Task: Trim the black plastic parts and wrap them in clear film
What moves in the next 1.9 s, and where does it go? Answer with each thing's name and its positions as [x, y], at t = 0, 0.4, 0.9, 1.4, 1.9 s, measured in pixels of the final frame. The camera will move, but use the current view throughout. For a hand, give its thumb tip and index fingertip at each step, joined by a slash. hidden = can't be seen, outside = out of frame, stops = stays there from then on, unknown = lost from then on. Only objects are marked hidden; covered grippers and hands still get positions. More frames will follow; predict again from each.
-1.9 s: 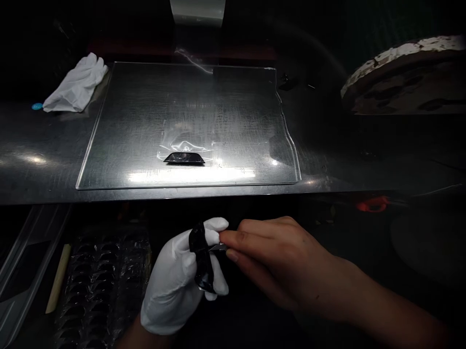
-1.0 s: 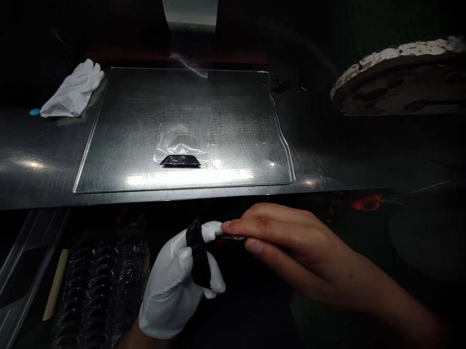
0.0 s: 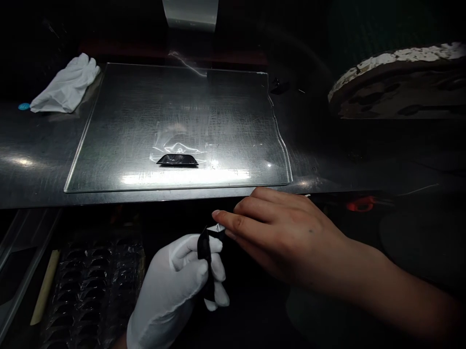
black plastic part: [206, 262] [204, 263] [171, 234] [172, 235] [180, 236]
craft knife with pale handle: [221, 229] [222, 231] [220, 238] [212, 241] [215, 248]
left hand: [209, 250]/[221, 249] [207, 250]/[220, 246] [170, 226]/[174, 216] [173, 226]/[175, 218] [181, 228]/[183, 216]
right hand: [232, 234]/[215, 215] [232, 234]/[216, 220] [225, 245]/[223, 248] [215, 248]/[223, 251] [230, 250]/[233, 259]

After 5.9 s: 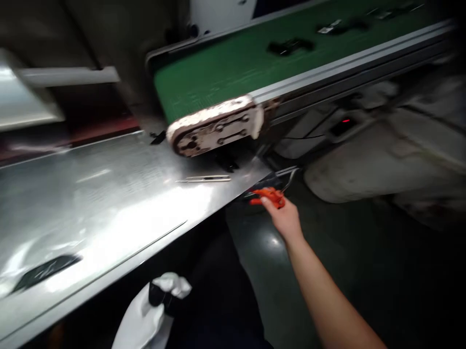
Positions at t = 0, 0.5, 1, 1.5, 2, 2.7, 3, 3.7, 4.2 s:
black plastic part: [165, 299] [92, 334] [133, 304] [130, 309] [94, 328] outside outside outside outside
red-handled cutters: [268, 198] [256, 196] stops
left hand: [164, 299]/[167, 292] [100, 333]/[109, 312] [80, 341]/[115, 304] [107, 327]/[127, 313] [71, 342]/[101, 316] outside/[43, 347] outside outside/[9, 343] outside
right hand: [264, 197]/[263, 194] outside [136, 305]/[137, 319] [133, 314]/[125, 327] [84, 339]/[98, 347] [129, 255]/[133, 257] [187, 196]/[186, 197] outside outside

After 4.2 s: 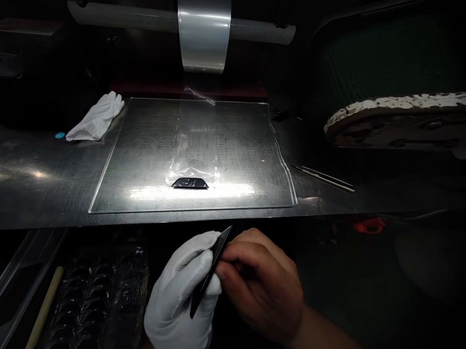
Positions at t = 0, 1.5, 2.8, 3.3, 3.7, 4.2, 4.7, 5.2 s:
black plastic part: [211, 269] [221, 281] [222, 261] [231, 266] [237, 261] [227, 260] [199, 263] [215, 267]
craft knife with pale handle: [325, 177] [325, 177] [325, 177] [325, 177] [325, 177] [325, 177] [322, 166] [258, 242]
left hand: [218, 276]/[211, 257] [230, 294]/[218, 234] [219, 277]/[230, 228] [228, 279]/[235, 242] [242, 269]/[236, 238] [230, 263]/[222, 218] [190, 258]/[201, 210] [210, 240]/[214, 219]
right hand: [219, 260]/[221, 261] [234, 278]/[230, 282] [233, 271]/[239, 269] [242, 276]/[244, 273] [251, 274]/[251, 269] [316, 194]/[308, 197] [321, 173]/[312, 163] [262, 254]/[240, 231]

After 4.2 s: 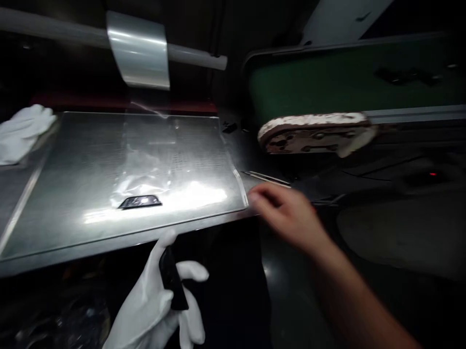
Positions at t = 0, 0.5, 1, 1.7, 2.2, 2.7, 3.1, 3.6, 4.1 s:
black plastic part: [173, 278] [137, 292] [164, 289] [155, 285] [157, 279] [148, 304] [145, 305] [118, 314] [91, 303]
craft knife with pale handle: [267, 178] [259, 171] [200, 253] [186, 279] [183, 273] [172, 279] [165, 283] [194, 261] [255, 169]
left hand: [173, 281]/[173, 234] [120, 289]/[135, 233] [149, 262]/[162, 237] [153, 270]/[152, 238] [156, 268]/[158, 241] [142, 268]/[160, 240] [138, 272]/[157, 240] [114, 272]/[119, 243] [92, 271]/[87, 235]
right hand: [251, 197]/[247, 200] [257, 177]/[252, 169] [202, 264]/[179, 246] [188, 290]/[169, 268] [187, 279]/[174, 261] [179, 286]/[174, 302] [172, 289]/[168, 305] [204, 263]/[189, 259] [256, 173]/[251, 162]

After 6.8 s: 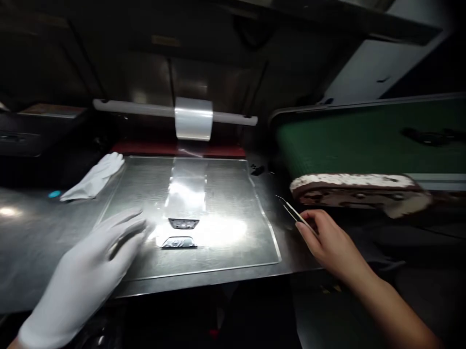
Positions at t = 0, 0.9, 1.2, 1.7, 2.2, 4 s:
black plastic part: [178, 242] [178, 242] [185, 242] [184, 247] [130, 336] hidden
craft knife with pale handle: [297, 216] [252, 229] [299, 225] [294, 228] stops
right hand: [293, 222]/[293, 218] [260, 231]/[250, 226] [309, 235]/[297, 219] [199, 243]/[187, 242] outside [210, 316]/[204, 317]

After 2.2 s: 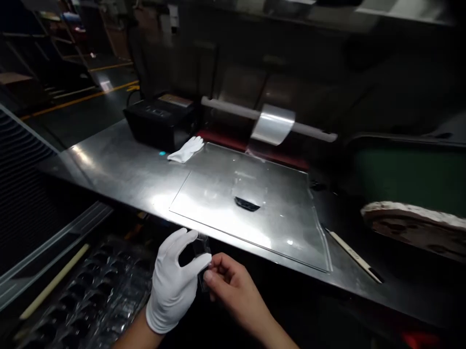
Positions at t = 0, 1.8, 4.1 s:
left hand: [193, 259]/[205, 252] [202, 225]/[210, 216] [285, 258]/[297, 254]
right hand: [205, 269]/[204, 270] [233, 297]/[226, 296] [329, 264]/[331, 269]

